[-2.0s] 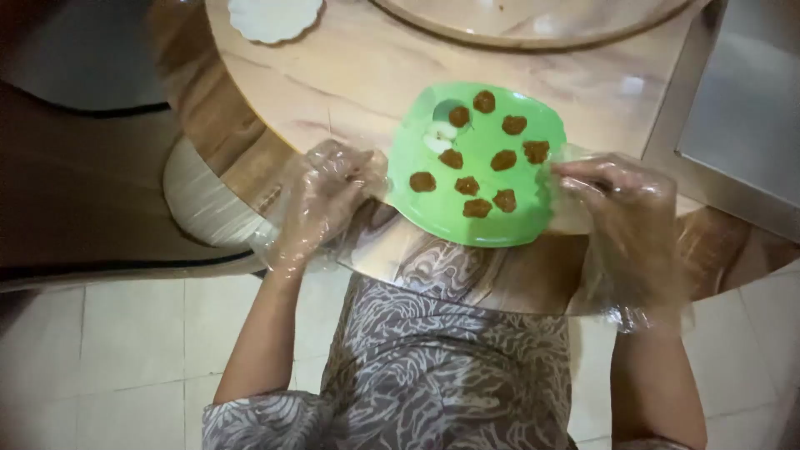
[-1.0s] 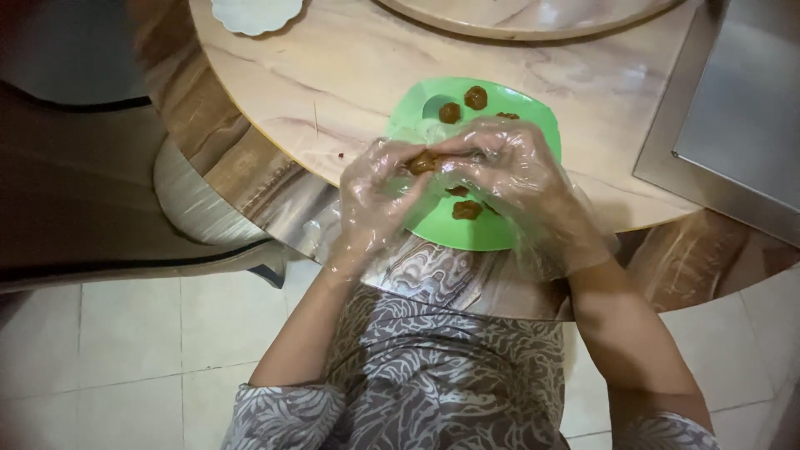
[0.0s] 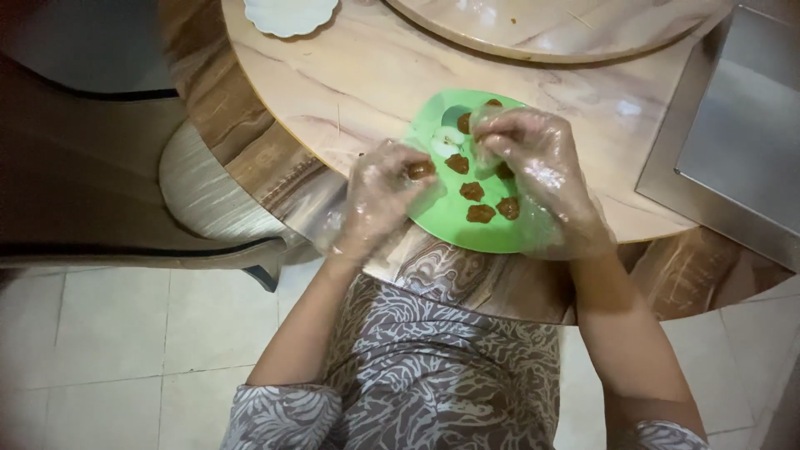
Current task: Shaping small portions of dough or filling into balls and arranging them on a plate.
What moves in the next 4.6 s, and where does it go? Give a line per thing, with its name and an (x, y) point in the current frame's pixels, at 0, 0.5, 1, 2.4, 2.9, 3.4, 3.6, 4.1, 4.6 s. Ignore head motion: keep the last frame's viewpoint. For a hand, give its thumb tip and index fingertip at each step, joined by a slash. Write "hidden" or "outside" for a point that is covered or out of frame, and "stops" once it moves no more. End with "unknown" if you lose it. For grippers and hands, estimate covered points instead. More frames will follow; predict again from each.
brown dough portion: (509, 207) (509, 207) (509, 207) (509, 207) (509, 207) (509, 207) (509, 207) (506, 207) (519, 179)
left hand: (438, 182)/(433, 162) (435, 175)/(438, 165) (410, 144)/(419, 133) (462, 140)/(463, 142) (490, 152)/(500, 148) (497, 158)/(504, 155) (493, 129)/(488, 144) (471, 180)/(497, 178) (480, 134)/(482, 132)
right hand: (476, 147)/(470, 134) (458, 151)/(452, 153) (450, 159)/(459, 165) (520, 149)/(500, 147) (548, 159)/(541, 136) (568, 149)/(539, 145) (548, 154)/(538, 151) (499, 214)/(491, 208) (517, 122)/(513, 120)

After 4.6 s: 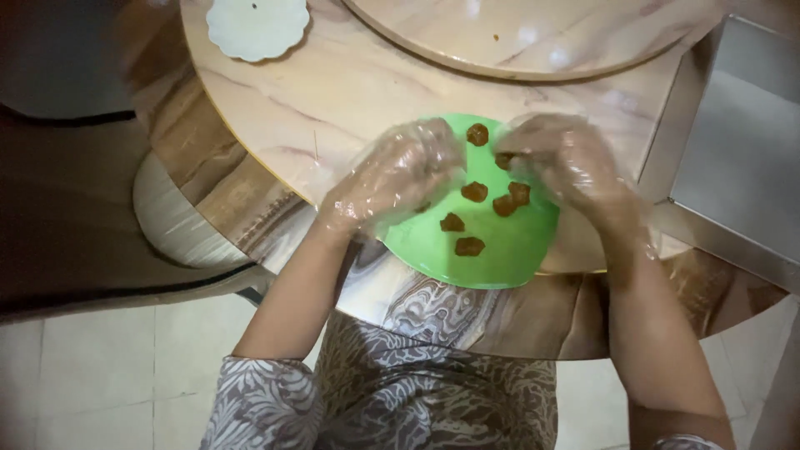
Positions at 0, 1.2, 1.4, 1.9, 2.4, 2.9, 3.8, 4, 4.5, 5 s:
brown dough portion: (504, 160) hidden hidden (508, 162) (504, 162) (485, 138) (501, 130) (473, 135) (467, 164) (454, 149)
brown dough portion: (478, 134) (467, 150) (465, 152) (478, 155) (478, 155) hidden hidden hidden hidden hidden
left hand: (462, 175)/(464, 170) (463, 169)/(463, 155) (456, 165)/(460, 155) (464, 165)/(453, 163) (463, 127)/(478, 101) (483, 146)/(479, 129) (469, 112)/(489, 98) (439, 96)/(485, 98) (423, 100)/(505, 113) (402, 100)/(487, 112)
right hand: (501, 154)/(496, 152) (467, 146)/(453, 124) (459, 147)/(451, 145) (503, 168)/(503, 145) (505, 155)/(503, 150) (493, 142)/(502, 130) (494, 136)/(491, 114) (481, 142)/(472, 115) (461, 181)/(452, 145) (467, 156)/(465, 155)

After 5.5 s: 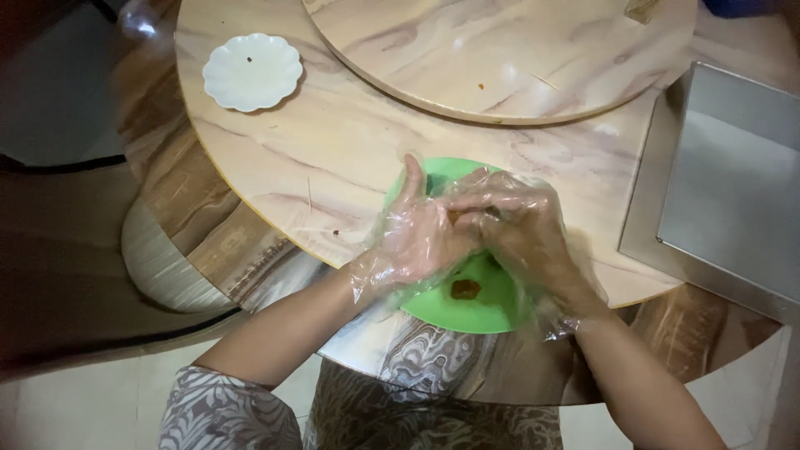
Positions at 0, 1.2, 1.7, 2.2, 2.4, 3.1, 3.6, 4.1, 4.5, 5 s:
brown dough portion: (455, 215) (473, 210) (444, 213) (447, 206) (444, 204) (434, 198) (448, 217) hidden hidden hidden
left hand: (405, 162)/(488, 171) (414, 161)/(494, 173) (377, 153)/(469, 151) (377, 148)/(473, 141) (364, 144)/(469, 135) (363, 136)/(465, 132) (390, 154)/(481, 152) (388, 144)/(488, 145) (373, 145)/(471, 145) (373, 151)/(460, 154)
right hand: (447, 223)/(448, 202) (454, 218)/(470, 196) (441, 246)/(449, 210) (448, 251)/(442, 209) (414, 244)/(403, 200) (431, 237)/(398, 211) (451, 220)/(444, 182) (444, 229)/(438, 211) (412, 290)/(409, 205) (435, 253)/(444, 180)

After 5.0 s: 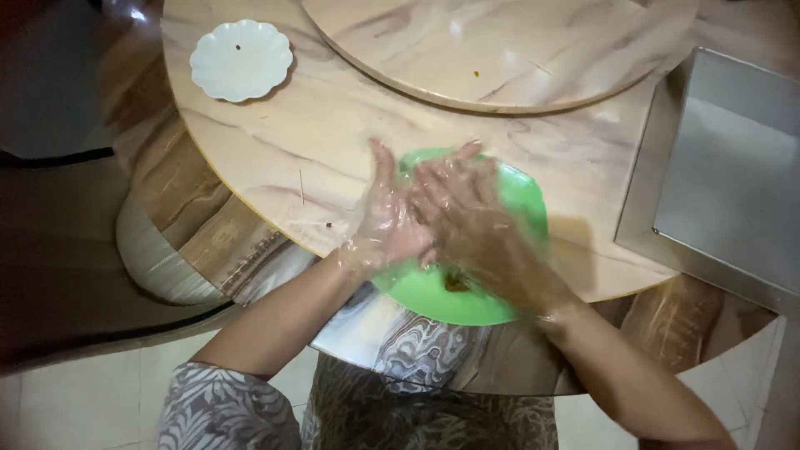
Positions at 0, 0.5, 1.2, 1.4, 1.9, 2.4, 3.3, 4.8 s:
brown dough portion: hidden hidden (418, 220) (423, 216) (439, 195) (409, 206) (426, 211) (439, 214)
left hand: (367, 140)/(455, 142) (359, 134)/(456, 132) (367, 138)/(460, 139) (396, 148)/(491, 149) (378, 140)/(476, 136) (353, 124)/(457, 121) (362, 140)/(472, 137) (386, 149)/(468, 169)
right hand: (430, 241)/(438, 167) (406, 292)/(392, 199) (420, 246)/(425, 227) (418, 229)/(415, 197) (454, 212)/(455, 198) (408, 231)/(410, 172) (424, 233)/(427, 189) (428, 216)/(436, 153)

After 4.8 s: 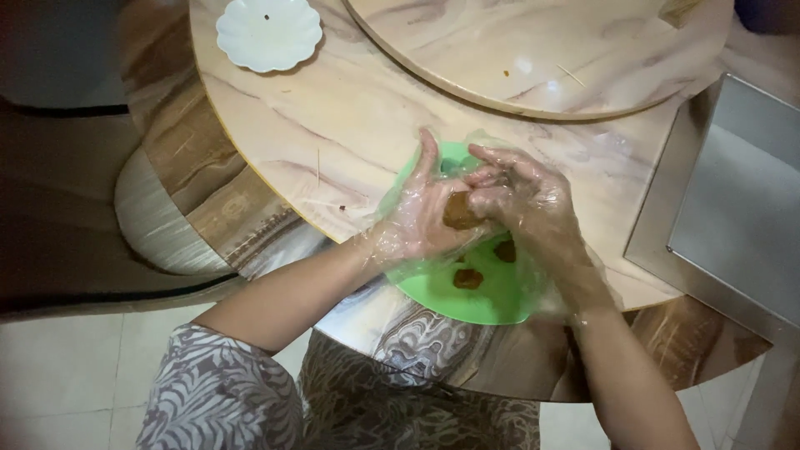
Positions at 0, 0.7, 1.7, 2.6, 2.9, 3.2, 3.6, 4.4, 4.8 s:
brown dough portion: (461, 210) (460, 210) (459, 211) (460, 217) (472, 212) (443, 198) (428, 198) (444, 211) (452, 218)
left hand: (415, 138)/(492, 168) (412, 146)/(486, 167) (410, 133)/(499, 159) (411, 126)/(486, 163) (414, 133)/(499, 156) (408, 142)/(499, 156) (384, 125)/(482, 129) (414, 134)/(516, 165) (411, 131)/(515, 153)
right hand: (456, 210)/(469, 147) (447, 228)/(465, 150) (475, 200)/(462, 187) (450, 227)/(452, 194) (454, 222)/(470, 195) (453, 221)/(458, 205) (430, 250)/(425, 206) (448, 241)/(429, 221) (491, 236)/(477, 203)

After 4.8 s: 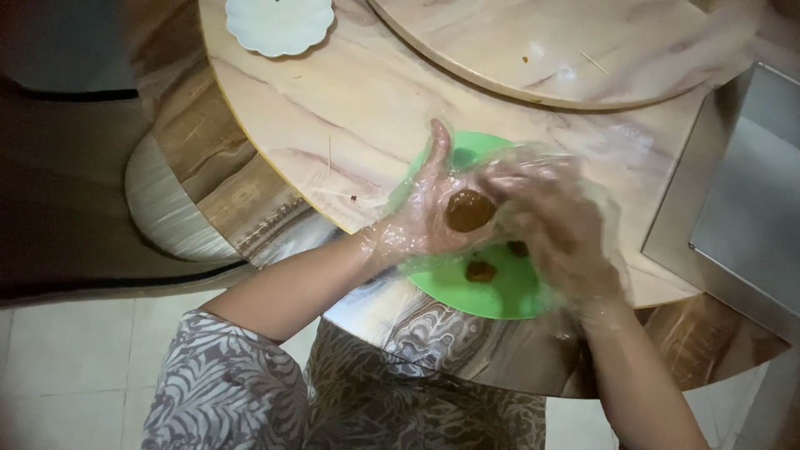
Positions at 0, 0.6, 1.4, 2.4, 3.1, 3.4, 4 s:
brown dough portion: (469, 210) (451, 192) (457, 202) hidden (448, 185) (452, 190) (434, 165)
left hand: (429, 119)/(537, 144) (413, 109)/(511, 121) (419, 119)/(509, 128) (423, 124)/(526, 137) (406, 107)/(505, 111) (412, 110)/(513, 116) (384, 87)/(481, 77)
right hand: (509, 230)/(496, 195) (470, 241)/(459, 193) (461, 222)/(466, 173) (464, 238)/(449, 208) (440, 265)/(447, 230) (441, 260)/(445, 231) (533, 189)/(540, 175)

